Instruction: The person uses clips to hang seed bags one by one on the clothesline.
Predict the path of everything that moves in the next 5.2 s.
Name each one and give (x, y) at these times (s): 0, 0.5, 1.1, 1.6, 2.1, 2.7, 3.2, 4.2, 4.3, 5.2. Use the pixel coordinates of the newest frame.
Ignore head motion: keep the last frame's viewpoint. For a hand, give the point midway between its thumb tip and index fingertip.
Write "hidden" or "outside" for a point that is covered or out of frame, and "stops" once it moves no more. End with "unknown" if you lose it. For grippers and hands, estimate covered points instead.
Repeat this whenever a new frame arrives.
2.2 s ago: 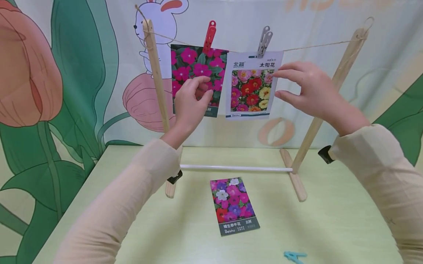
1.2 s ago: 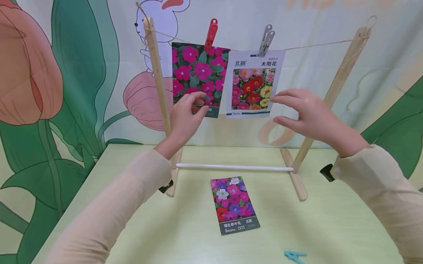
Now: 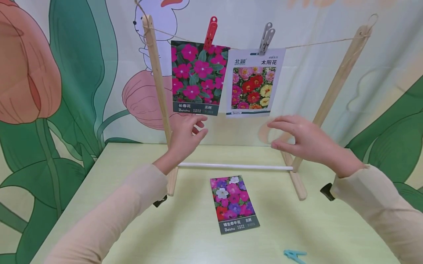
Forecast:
left hand: (203, 126) (204, 133) (204, 141) (204, 150) (205, 158) (204, 163) (203, 166) (205, 171) stops
right hand: (258, 136) (258, 146) (257, 159) (258, 167) (259, 177) (259, 186) (260, 195) (262, 211) (262, 212) (267, 225)

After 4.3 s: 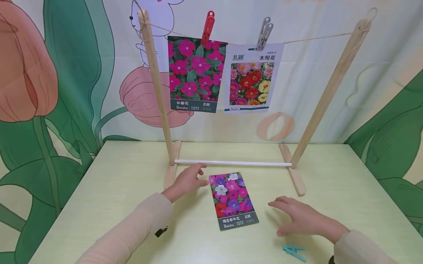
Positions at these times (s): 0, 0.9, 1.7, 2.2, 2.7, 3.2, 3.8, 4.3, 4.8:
light blue clothespin: (293, 252) (293, 252) (293, 252) (293, 250) (293, 247) (292, 244) (291, 241) (290, 238) (287, 233)
right hand: (261, 208) (265, 221) (268, 227) (270, 226) (274, 225) (278, 227) (280, 228) (278, 225) (276, 221)

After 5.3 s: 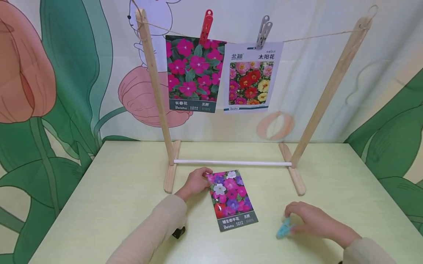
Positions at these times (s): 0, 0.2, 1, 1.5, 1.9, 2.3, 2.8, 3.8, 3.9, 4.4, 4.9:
multicolored petunia seed packet: (233, 200) (232, 200) (231, 200) (229, 199) (229, 197) (229, 194) (231, 192) (233, 186) (233, 186) (235, 183) (234, 181)
light blue clothespin: (285, 229) (284, 227) (284, 221) (282, 217) (282, 213) (283, 209) (284, 202) (284, 185) (284, 185) (285, 177) (286, 170)
left hand: (208, 173) (207, 173) (208, 171) (206, 169) (206, 167) (207, 165) (209, 163) (211, 157) (211, 156) (212, 152) (212, 150)
right hand: (275, 214) (274, 212) (272, 207) (271, 203) (270, 201) (270, 196) (270, 189) (271, 177) (271, 177) (271, 170) (273, 165)

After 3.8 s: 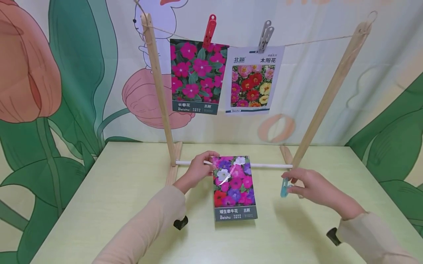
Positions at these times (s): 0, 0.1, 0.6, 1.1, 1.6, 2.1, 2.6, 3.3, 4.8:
multicolored petunia seed packet: (235, 188) (235, 188) (236, 184) (235, 182) (238, 179) (240, 176) (242, 174) (245, 169) (256, 155)
light blue clothespin: (285, 187) (285, 186) (286, 179) (287, 172) (291, 162) (294, 153) (296, 144) (296, 135) (305, 115)
left hand: (212, 158) (212, 158) (214, 153) (214, 151) (216, 148) (219, 145) (221, 142) (224, 137) (234, 125)
right hand: (272, 179) (272, 178) (272, 172) (274, 167) (278, 157) (281, 149) (282, 141) (283, 132) (290, 113)

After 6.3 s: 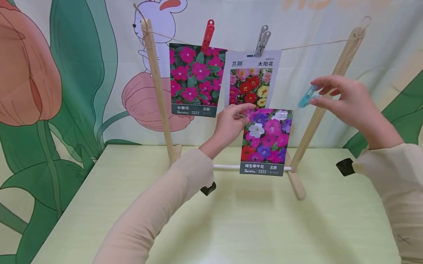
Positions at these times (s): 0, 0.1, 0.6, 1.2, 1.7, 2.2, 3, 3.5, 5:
multicolored petunia seed packet: (266, 143) (267, 142) (270, 137) (276, 131) (280, 125) (283, 120) (288, 111) (291, 106) (298, 94)
light blue clothespin: (307, 96) (308, 95) (312, 85) (318, 78) (324, 71) (326, 64) (328, 55) (332, 50) (330, 38)
left hand: (243, 115) (244, 114) (248, 110) (251, 104) (255, 98) (258, 94) (262, 85) (265, 81) (271, 71)
right hand: (294, 97) (295, 96) (299, 87) (304, 80) (309, 75) (313, 67) (314, 60) (320, 54) (316, 43)

